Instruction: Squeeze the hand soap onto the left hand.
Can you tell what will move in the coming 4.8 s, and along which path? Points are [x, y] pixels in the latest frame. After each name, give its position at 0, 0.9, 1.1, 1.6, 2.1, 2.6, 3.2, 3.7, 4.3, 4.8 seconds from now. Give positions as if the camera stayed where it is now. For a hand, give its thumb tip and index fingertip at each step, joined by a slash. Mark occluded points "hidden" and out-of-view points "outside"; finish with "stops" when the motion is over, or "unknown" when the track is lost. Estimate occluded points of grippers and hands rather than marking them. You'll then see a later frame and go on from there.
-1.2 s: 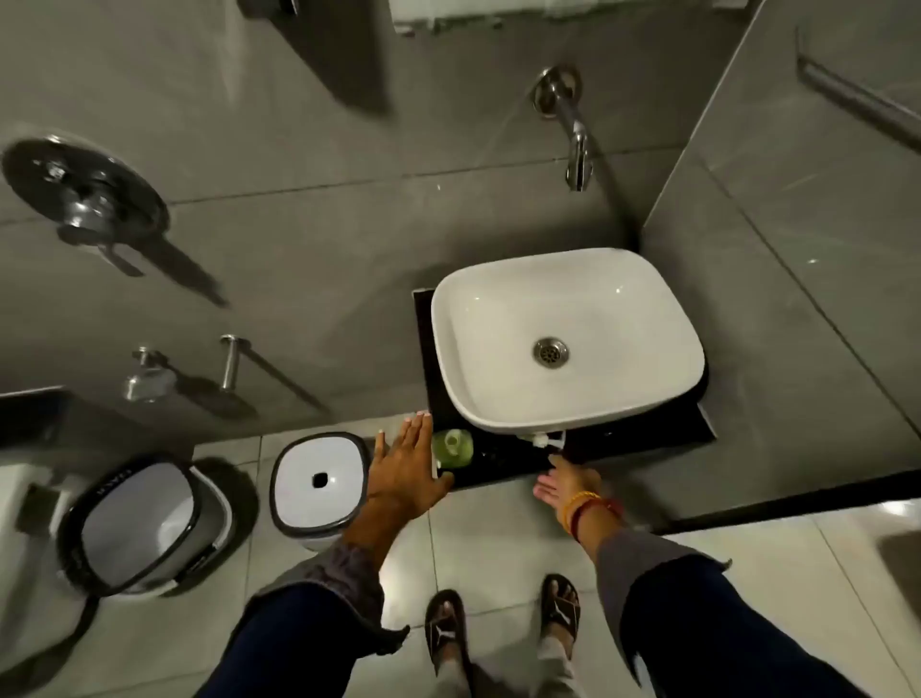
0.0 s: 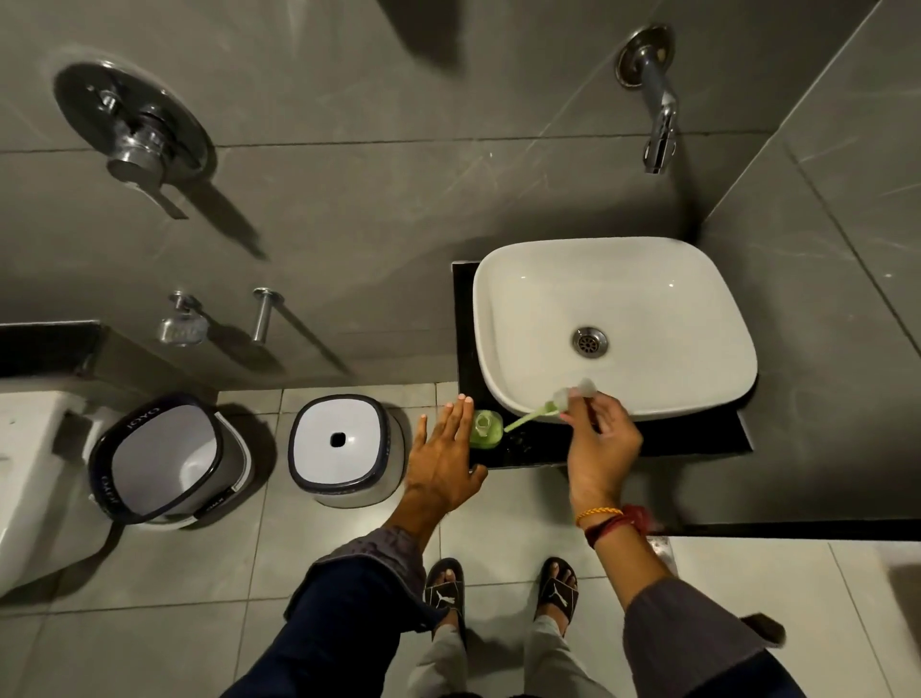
white soap pump head with tube: [567, 399] [482, 406] [482, 418] stops
right hand: [574, 395]/[576, 397] [485, 413]/[485, 403] [480, 421]/[487, 412] [476, 420]/[483, 410] [477, 423]/[488, 412] [476, 426]/[487, 413] [484, 427]/[482, 387] [480, 418]/[488, 407] [483, 427]/[485, 408] [478, 425]/[485, 398]

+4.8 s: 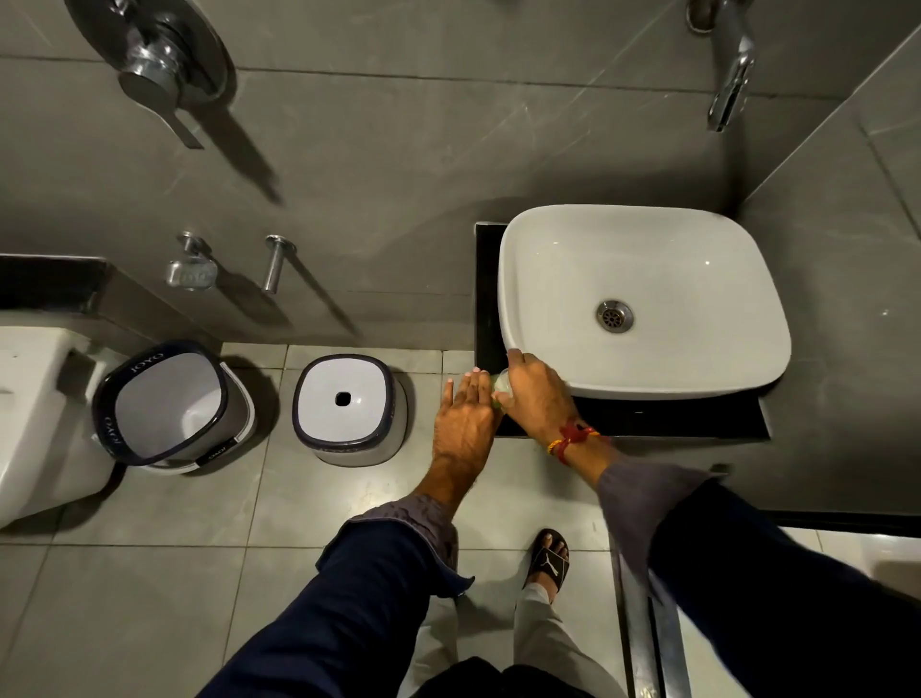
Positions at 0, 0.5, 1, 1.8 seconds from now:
right hand: [498, 390]/[508, 363] [504, 393]/[510, 372] [502, 387]/[510, 373] [498, 403]/[490, 374]

